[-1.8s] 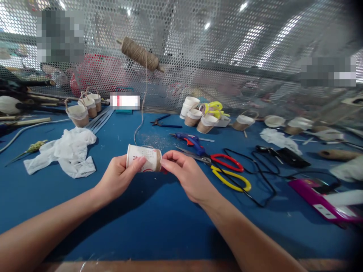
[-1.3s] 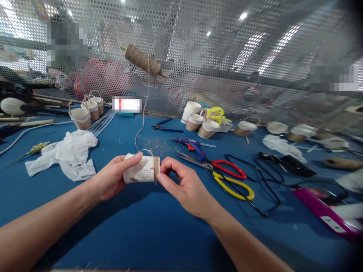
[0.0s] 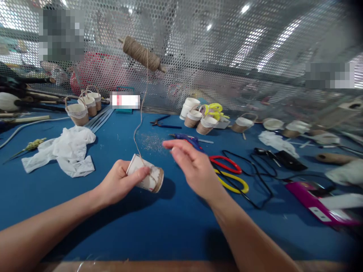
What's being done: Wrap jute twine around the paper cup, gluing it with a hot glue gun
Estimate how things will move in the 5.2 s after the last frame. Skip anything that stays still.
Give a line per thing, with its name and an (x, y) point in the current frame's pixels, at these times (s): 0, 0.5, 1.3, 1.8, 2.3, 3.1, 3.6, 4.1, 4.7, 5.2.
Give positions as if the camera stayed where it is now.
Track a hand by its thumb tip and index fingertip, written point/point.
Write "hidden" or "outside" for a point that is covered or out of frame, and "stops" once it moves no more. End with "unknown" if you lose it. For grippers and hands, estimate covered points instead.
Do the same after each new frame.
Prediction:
white paper cup with twine-wrapped base: (146, 175) (143, 167) (140, 162) (136, 162) stops
blue hot glue gun: (191, 141) (190, 141) (200, 161) (194, 175) (198, 170) (195, 172) (196, 169) (195, 172) (194, 175) (191, 178)
left hand: (150, 168)/(151, 183) (146, 163)/(145, 180) (140, 155)/(140, 172) (138, 150)/(141, 165) (138, 150)/(141, 165) (140, 155)/(140, 172) (141, 161)/(129, 181) (140, 159)/(133, 177) (138, 155)/(139, 171) (139, 153)/(137, 171)
right hand: (173, 147)/(164, 144) (189, 140)/(189, 139) (181, 171)/(181, 176) (185, 185)/(180, 184) (186, 182)/(180, 185) (196, 181)/(177, 184) (200, 183)/(176, 180) unknown

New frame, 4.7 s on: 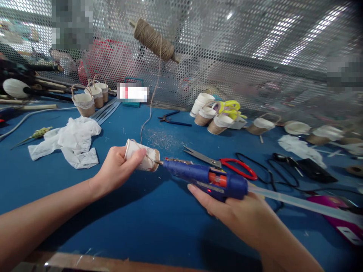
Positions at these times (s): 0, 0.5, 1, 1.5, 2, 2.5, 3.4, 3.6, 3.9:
white paper cup with twine-wrapped base: (143, 156) (143, 156) (143, 156) (145, 159) (145, 159) (143, 157) (145, 161) (146, 161) (148, 162)
blue hot glue gun: (206, 178) (203, 182) (209, 179) (212, 174) (211, 178) (204, 183) (212, 174) (211, 172) (220, 169)
left hand: (145, 151)/(144, 169) (145, 149)/(143, 168) (145, 152)/(143, 170) (147, 159)/(134, 177) (147, 154)/(140, 173) (146, 149)/(139, 169) (148, 157)/(140, 177) (149, 161)/(135, 179) (150, 165)/(132, 184)
right hand: (211, 190)/(186, 189) (210, 190)/(187, 190) (216, 191)/(191, 190) (219, 184)/(189, 185) (216, 189)/(192, 187) (200, 186)/(190, 196) (221, 187)/(190, 186) (212, 185)/(187, 183) (200, 180)/(209, 201)

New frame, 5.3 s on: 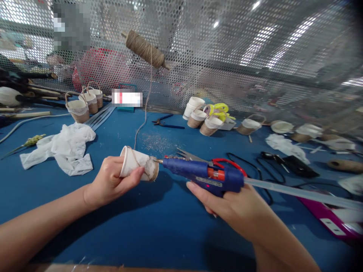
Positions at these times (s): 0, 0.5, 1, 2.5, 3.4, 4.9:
white paper cup with twine-wrapped base: (140, 165) (140, 164) (138, 161) (151, 192) (148, 182) (146, 180)
blue hot glue gun: (204, 175) (204, 175) hidden (196, 149) stops
jute twine strand: (139, 128) (139, 128) (139, 128) (135, 134) (150, 133) (144, 135)
left hand: (142, 169)/(128, 187) (141, 167)/(129, 185) (140, 162)/(125, 180) (160, 207)/(161, 210) (152, 175)/(152, 191) (150, 167)/(149, 187)
right hand: (193, 190)/(204, 209) (195, 193)/(188, 194) unknown

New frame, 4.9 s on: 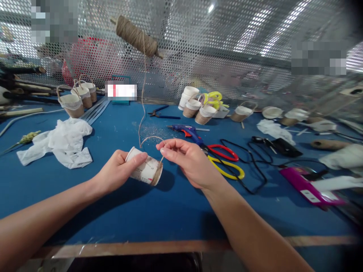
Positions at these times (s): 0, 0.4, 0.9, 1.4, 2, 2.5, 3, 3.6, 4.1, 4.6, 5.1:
white paper cup with twine-wrapped base: (145, 167) (145, 167) (146, 168) (145, 168) (137, 157) (137, 157) (143, 155) (144, 159) (149, 171) (150, 169) (141, 155)
left hand: (148, 155)/(148, 173) (148, 158)/(147, 176) (146, 162)/(136, 184) (146, 165)/(138, 187) (138, 142)/(139, 158) (139, 142)/(140, 162) (147, 156)/(144, 168) (149, 161)/(151, 167) (152, 169)/(142, 185) (151, 162)/(146, 180) (142, 146)/(149, 157)
right hand: (160, 150)/(162, 152) (159, 150)/(161, 153) (158, 151)/(160, 154) (157, 152)/(159, 154) (154, 153)/(156, 157) (150, 163)/(154, 162) (159, 153)/(160, 156) (161, 149)/(159, 148) (157, 155)/(149, 158) (158, 151)/(151, 153) (156, 155)/(158, 157)

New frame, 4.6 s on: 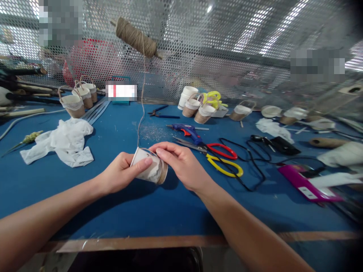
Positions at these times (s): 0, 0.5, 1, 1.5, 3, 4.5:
white paper cup with twine-wrapped base: (150, 167) (141, 153) (142, 154) (142, 154) (142, 156) (150, 171)
left hand: (151, 159)/(147, 177) (142, 144)/(149, 156) (145, 147)/(149, 160) (144, 149)/(146, 164) (144, 145)/(147, 160) (157, 166)/(151, 177)
right hand: (158, 149)/(151, 151) (156, 153)/(158, 155) (155, 156)/(158, 157) (156, 157)/(159, 158) (155, 156)/(158, 158) (152, 161)/(150, 161)

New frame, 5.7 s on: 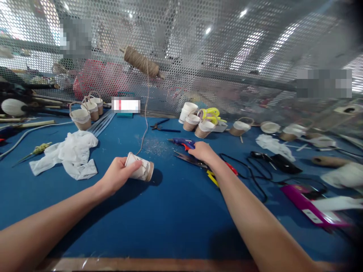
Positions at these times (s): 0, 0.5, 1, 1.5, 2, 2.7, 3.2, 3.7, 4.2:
blue hot glue gun: (187, 144) (189, 152) (181, 173) (180, 178) (180, 179) (180, 170) (181, 174) (181, 168) (180, 176)
right hand: (188, 138)/(185, 135) (180, 163)/(181, 165) (174, 182)/(185, 194) (183, 186)/(175, 190) (179, 188)/(173, 191) (173, 178)/(185, 193) (175, 182)/(183, 195) (175, 177)/(182, 190) (174, 186)/(182, 196)

